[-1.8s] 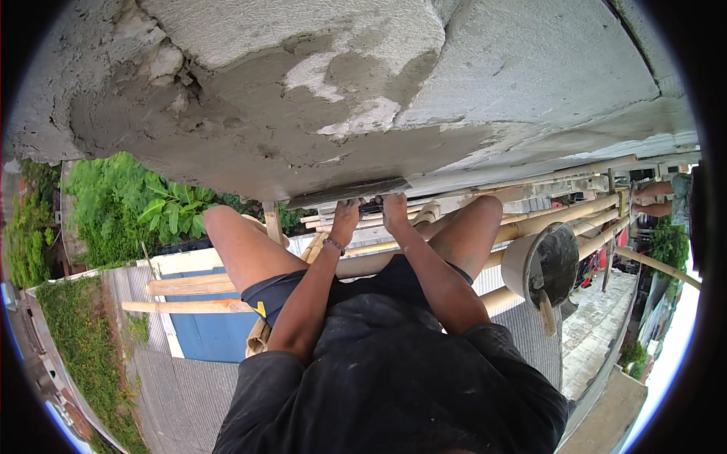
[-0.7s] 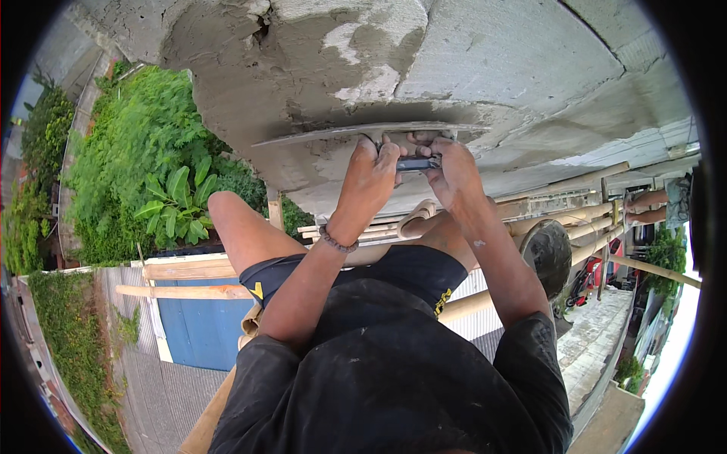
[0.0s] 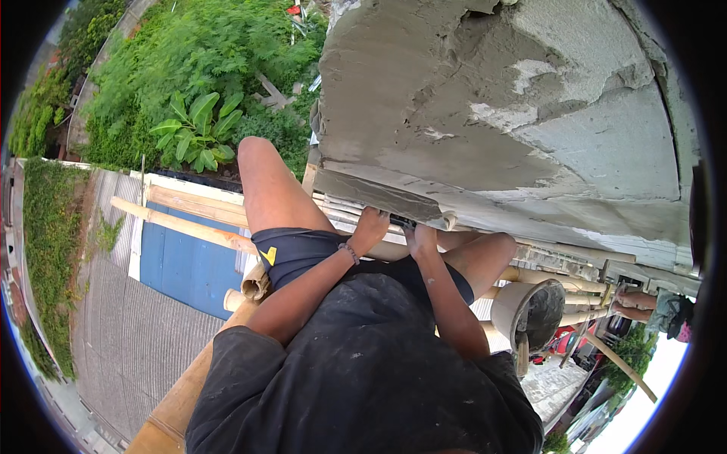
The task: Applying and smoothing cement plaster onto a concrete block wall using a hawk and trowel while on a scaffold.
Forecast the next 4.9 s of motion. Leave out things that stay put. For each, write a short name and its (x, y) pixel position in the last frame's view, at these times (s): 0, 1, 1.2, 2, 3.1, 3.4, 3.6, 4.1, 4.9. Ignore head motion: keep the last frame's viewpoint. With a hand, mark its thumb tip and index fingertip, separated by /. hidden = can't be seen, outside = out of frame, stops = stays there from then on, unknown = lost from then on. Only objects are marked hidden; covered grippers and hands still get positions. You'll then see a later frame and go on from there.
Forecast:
long rectangular plastering trowel: (378, 196) (379, 177) (380, 170) (494, 77) (416, 155) (448, 128) (491, 106) (431, 201) (381, 181)
left hand: (386, 214)/(390, 208) (386, 188)/(385, 189) (390, 179)/(386, 184) (523, 163)/(497, 140) (421, 171)/(407, 166) (465, 173)/(452, 168) (513, 185)/(490, 152) (438, 213)/(434, 197) (388, 199)/(387, 192)
right hand: (421, 206)/(417, 200) (410, 187)/(411, 184) (415, 188)/(417, 183) (546, 173)/(541, 148) (443, 182)/(443, 175) (487, 178)/(489, 167) (531, 180)/(528, 162) (466, 205)/(464, 203) (405, 196)/(403, 191)

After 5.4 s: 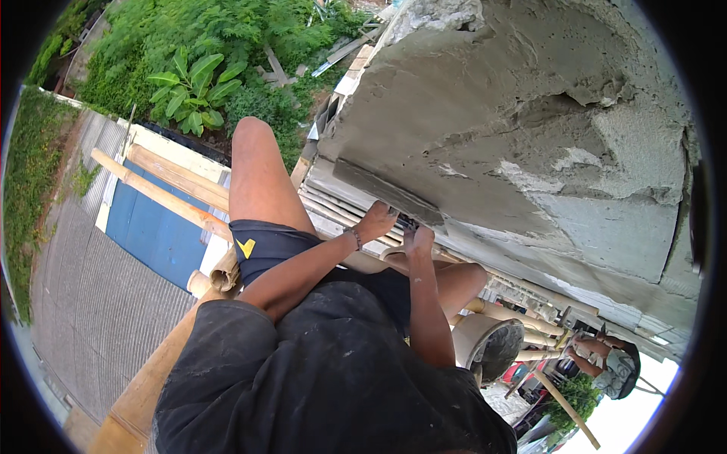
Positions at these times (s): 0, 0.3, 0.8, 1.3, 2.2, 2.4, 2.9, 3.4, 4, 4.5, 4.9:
long rectangular plastering trowel: (389, 192) (397, 215) (387, 190) (405, 209) (395, 206) (382, 191) (414, 200) (372, 185) (399, 205) (383, 192) (420, 202)
left hand: (398, 216)/(403, 208) (407, 228)/(411, 221) (402, 212)/(403, 211) (411, 227)/(412, 218) (401, 222)/(403, 213) (389, 206)/(389, 199) (420, 224)/(424, 210) (383, 202)/(385, 198) (409, 225)/(410, 213) (395, 208)/(395, 203) (429, 220)/(429, 216)
right hand: (426, 214)/(421, 209) (431, 228)/(427, 223) (415, 214)/(416, 213) (428, 225)/(427, 221) (420, 222)/(418, 218) (403, 210)/(400, 208) (440, 218)/(435, 210) (396, 205)/(395, 202) (428, 218)/(423, 211) (412, 211)/(411, 208) (454, 226)/(454, 222)

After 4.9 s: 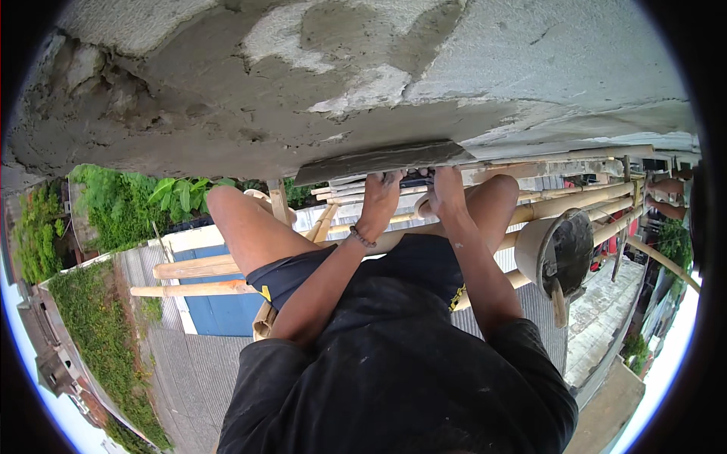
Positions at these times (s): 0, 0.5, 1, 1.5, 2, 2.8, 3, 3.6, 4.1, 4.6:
long rectangular plastering trowel: (384, 161) (373, 179) (366, 166) (372, 198) (367, 167) (406, 140) (417, 180) (395, 162) (429, 135) (397, 207)
left hand: (402, 173)/(402, 168) (379, 200)/(381, 191) (383, 186)/(381, 173) (382, 203)/(384, 197) (382, 187)/(381, 177) (422, 155)/(422, 159) (432, 206)/(442, 187) (408, 172)/(409, 169) (441, 148)/(440, 148) (383, 222)/(380, 198)
right hand: (434, 160)/(433, 155) (399, 180)/(396, 177) (403, 167)/(403, 164) (413, 184)/(410, 178) (399, 167)/(401, 161) (468, 149)/(465, 143) (504, 168)/(497, 156) (429, 162)/(425, 159) (473, 135)/(464, 134) (533, 249)/(537, 237)

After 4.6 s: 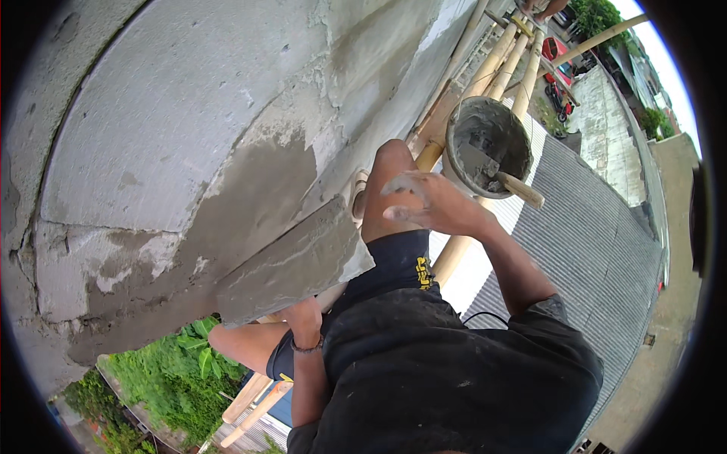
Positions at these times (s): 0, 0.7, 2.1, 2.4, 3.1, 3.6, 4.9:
long rectangular plastering trowel: (295, 263) (322, 256) (330, 245) (335, 248) (329, 248) (324, 249) (487, 104)
small wooden-handled scoop trowel: (502, 179) (493, 161) (507, 163) (494, 169) (490, 163) (490, 167) (515, 154)
left hand: (297, 281)/(278, 269) (331, 269)/(317, 254) (342, 261)/(335, 247) (343, 263)/(338, 249) (344, 266)/(339, 250) (336, 262)/(334, 250) (477, 78)/(495, 84)
right hand: (401, 196)/(399, 182) (516, 175)/(525, 170) (513, 176)/(518, 174) (502, 180)/(513, 184) (497, 174)/(512, 178) (499, 170)/(497, 177) (510, 191)/(536, 185)

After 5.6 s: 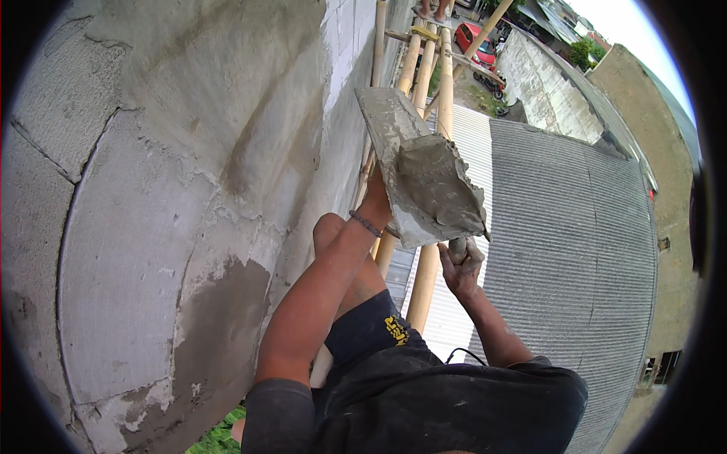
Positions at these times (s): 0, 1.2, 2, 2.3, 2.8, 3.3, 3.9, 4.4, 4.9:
long rectangular plastering trowel: (411, 165) (377, 162) (288, 293) (280, 306) (284, 288) (270, 285) (257, 276) (228, 268) (65, 304)
left hand: (391, 150)/(413, 145) (406, 168)/(382, 153) (328, 285)/(308, 272) (298, 294)/(289, 286) (296, 281)/(293, 276) (277, 271)/(275, 266) (260, 267)/(266, 261) (224, 266)/(238, 265) (46, 286)/(72, 225)
right hand: (442, 249)/(466, 242) (444, 226)/(445, 209) (351, 238)/(328, 222) (287, 252)/(277, 248) (293, 246)/(284, 246) (289, 248)/(287, 248) (275, 236)/(276, 232) (251, 216)/(250, 219) (71, 114)/(64, 139)

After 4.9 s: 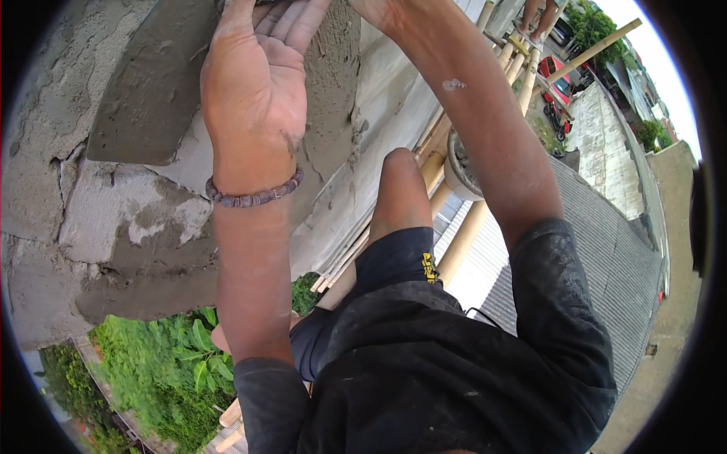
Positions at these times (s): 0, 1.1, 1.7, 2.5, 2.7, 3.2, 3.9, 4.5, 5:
long rectangular plastering trowel: (187, 45) (337, 192) (338, 184) (337, 160) (332, 138) (291, 43) (346, 192) (329, 203) (317, 197)
left hand: outside (283, 294)/(286, 293) (237, 387)/(236, 384) (255, 369)/(248, 372) stops
right hand: outside (357, 170)/(357, 175) (358, 160)/(357, 164) (363, 127)/(363, 130) (362, 106)/(362, 106) outside (371, 162)/(366, 162) (349, 180)/(346, 181) (338, 176)/(336, 180)

